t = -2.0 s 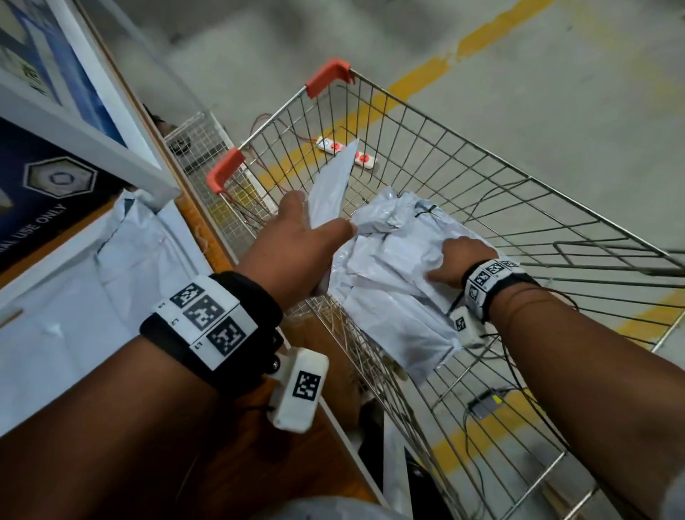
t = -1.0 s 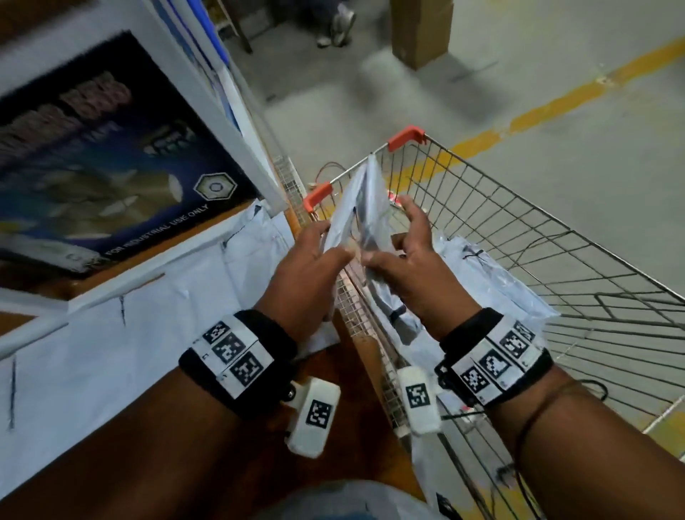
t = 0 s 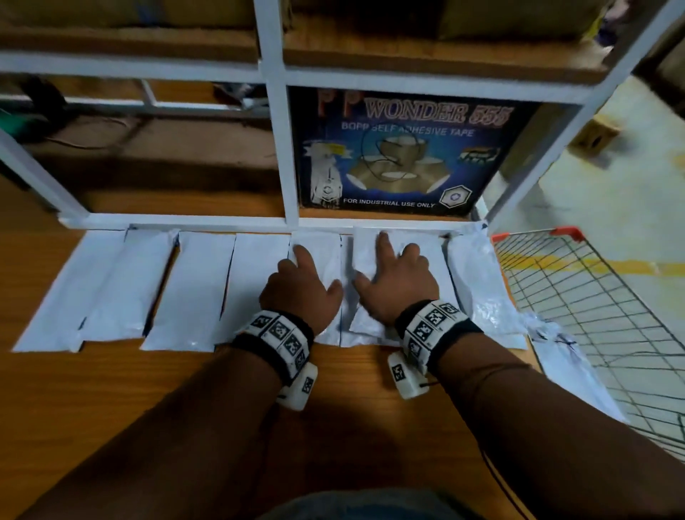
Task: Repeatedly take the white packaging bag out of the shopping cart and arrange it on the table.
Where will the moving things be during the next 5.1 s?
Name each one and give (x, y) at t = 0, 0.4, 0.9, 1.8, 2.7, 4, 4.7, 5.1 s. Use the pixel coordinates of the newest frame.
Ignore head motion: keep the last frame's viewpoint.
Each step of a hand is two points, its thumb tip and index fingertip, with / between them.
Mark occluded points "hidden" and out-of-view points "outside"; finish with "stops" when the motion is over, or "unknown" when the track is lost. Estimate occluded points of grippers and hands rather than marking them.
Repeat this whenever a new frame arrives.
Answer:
white packaging bag: (318, 268) (315, 274) (341, 263) stops
white packaging bag: (375, 277) (370, 284) (398, 277) stops
white packaging bag: hidden hidden hidden (546, 327) (563, 314) (549, 312) (476, 268) (313, 277)
white packaging bag: hidden hidden hidden hidden hidden (545, 342) (521, 269) (363, 272)
left hand: (341, 279)/(296, 244) (330, 296)/(319, 265) (435, 285)/(417, 280) (588, 306)/(568, 306) (597, 297)/(563, 289) (576, 311)/(550, 301) (512, 277)/(477, 244) (321, 291)/(292, 265)
right hand: (353, 273)/(386, 234) (352, 296)/(362, 264) (431, 277)/(434, 267) (563, 343)/(570, 350) (595, 328)/(597, 320) (555, 351)/(555, 351) (529, 291)/(533, 253) (352, 294)/(377, 248)

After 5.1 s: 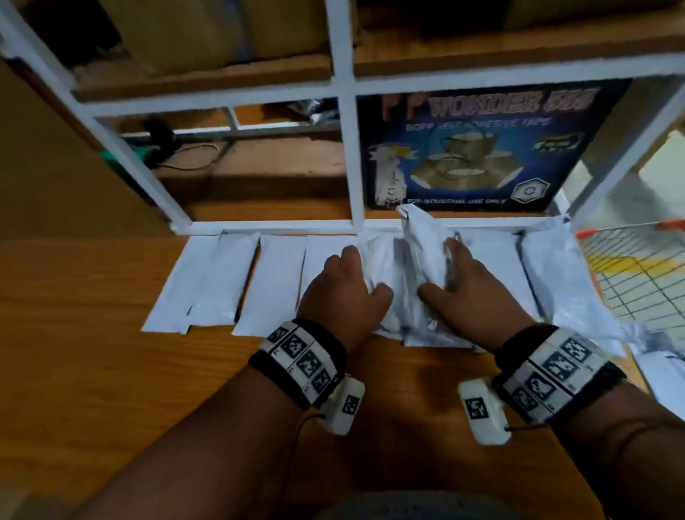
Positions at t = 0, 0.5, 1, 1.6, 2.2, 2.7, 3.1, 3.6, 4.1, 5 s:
white packaging bag: (378, 273) (277, 265) (278, 275) (271, 284) stops
white packaging bag: (428, 268) (337, 269) (321, 278) (327, 270) stops
white packaging bag: hidden hidden hidden hidden hidden hidden (621, 434) (618, 426) outside outside
left hand: (387, 285)/(359, 261) (289, 284)/(271, 269) (286, 294)/(279, 260) (340, 297)/(334, 299) (657, 342)/(623, 333) outside outside outside outside outside/(684, 307)
right hand: (417, 288)/(442, 244) (310, 291)/(346, 255) (304, 293)/(316, 267) (343, 305)/(351, 321) outside/(684, 341) outside (647, 430)/(648, 431) (635, 441)/(629, 431) outside (627, 439)/(623, 408)

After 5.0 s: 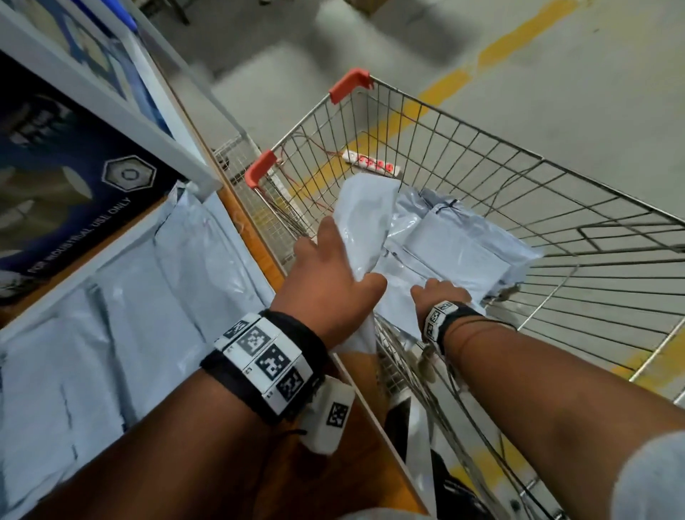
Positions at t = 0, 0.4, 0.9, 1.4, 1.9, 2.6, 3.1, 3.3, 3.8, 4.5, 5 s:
white packaging bag: (362, 241) (362, 243) (363, 241) (341, 255) (44, 423) outside outside outside outside outside hidden
white packaging bag: (405, 295) (407, 294) (421, 263) (411, 287) (182, 436) outside outside outside outside outside hidden
left hand: (380, 273)/(337, 219) (379, 273)/(335, 215) (383, 273)/(343, 230) (360, 271)/(331, 240) (78, 446)/(6, 371) outside outside outside outside (0, 507)/(35, 467) (316, 312)/(316, 314)
right hand: (426, 324)/(419, 292) (418, 319)/(419, 301) (426, 260)/(445, 265) (389, 259)/(378, 282) (57, 455)/(149, 359) outside outside outside outside outside/(77, 428) (350, 304)/(378, 289)

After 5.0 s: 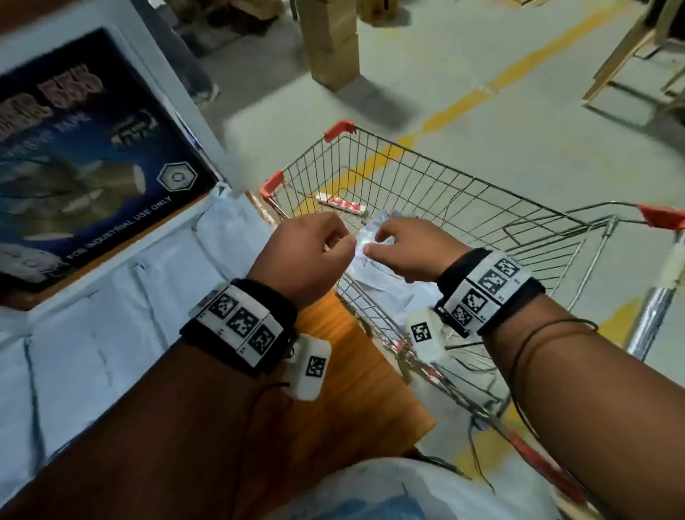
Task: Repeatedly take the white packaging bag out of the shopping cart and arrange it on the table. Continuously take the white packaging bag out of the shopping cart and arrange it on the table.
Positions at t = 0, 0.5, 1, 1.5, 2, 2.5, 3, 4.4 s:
white packaging bag: hidden (418, 243) (412, 249) (404, 262) (381, 196) (368, 200) (370, 215) (174, 281)
white packaging bag: hidden hidden hidden hidden hidden (398, 250) (390, 257) (244, 223)
left hand: (351, 235)/(347, 243) (389, 228)/(378, 231) (391, 234)/(377, 237) (385, 236)/(369, 240) (411, 195)/(370, 185) (395, 215)/(363, 194) (394, 226)/(356, 201) (181, 279)/(82, 266)
right hand: (363, 247)/(378, 245) (441, 247)/(445, 237) (434, 258)/(438, 252) (418, 261)/(417, 248) (400, 218)/(403, 208) (416, 247)/(414, 249) (400, 279)/(413, 253) (242, 242)/(269, 215)

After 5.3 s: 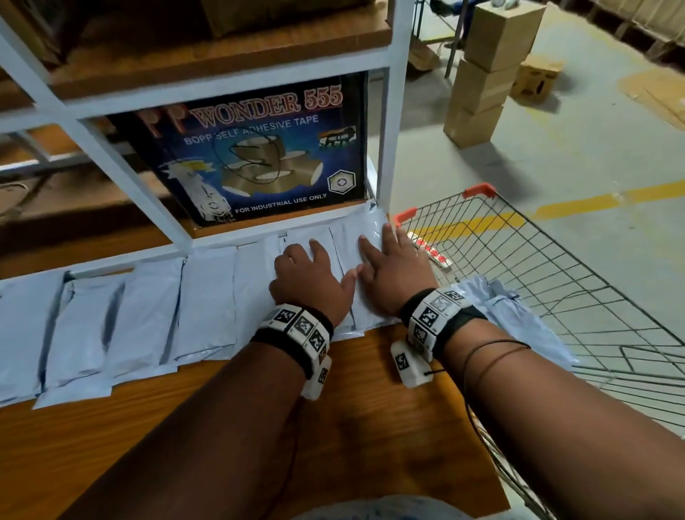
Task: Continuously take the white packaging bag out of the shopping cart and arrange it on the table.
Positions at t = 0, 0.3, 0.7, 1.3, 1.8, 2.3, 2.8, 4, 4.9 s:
white packaging bag: hidden hidden hidden (520, 321) (524, 310) (516, 280) (510, 250) (503, 259) (467, 237)
white packaging bag: hidden hidden hidden hidden hidden hidden (508, 321) (516, 299) (496, 270)
left hand: (356, 269)/(311, 242) (437, 263)/(410, 255) (525, 301)/(505, 283) (522, 310)/(496, 297) (524, 312)/(497, 302) (541, 284)/(507, 273) (536, 254)/(500, 262) (524, 260)/(497, 277) (502, 281)/(492, 268)
right hand: (361, 262)/(364, 235) (441, 244)/(443, 234) (542, 311)/(542, 314) (534, 335)/(549, 331) (536, 328)/(536, 325) (517, 293)/(524, 278) (518, 283)/(519, 282) (540, 312)/(534, 293) (515, 284)/(521, 263)

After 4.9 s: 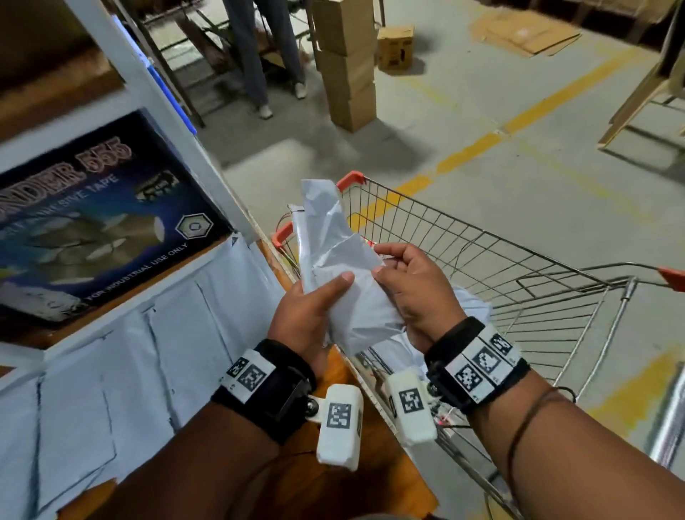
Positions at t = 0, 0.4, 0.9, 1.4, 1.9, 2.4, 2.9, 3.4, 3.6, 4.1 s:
white packaging bag: (306, 252) (206, 314) (33, 421) outside outside (8, 426) (19, 427) (19, 427) (19, 427) hidden
white packaging bag: (348, 273) (307, 297) (83, 475) outside (56, 420) (105, 379) (114, 361) stops
left hand: (355, 283)/(350, 270) (318, 332)/(313, 301) outside/(100, 468) outside outside (64, 419)/(27, 409) (69, 437)/(52, 403) (98, 410)/(108, 400) (195, 371)/(196, 359) (393, 292)/(376, 292)
right hand: (375, 277)/(374, 254) (331, 263)/(331, 240) (59, 387)/(90, 392) outside outside/(47, 405) (66, 428)/(113, 387) (108, 420)/(117, 375) (119, 387)/(150, 342) (225, 338)/(246, 318) (440, 280)/(446, 291)

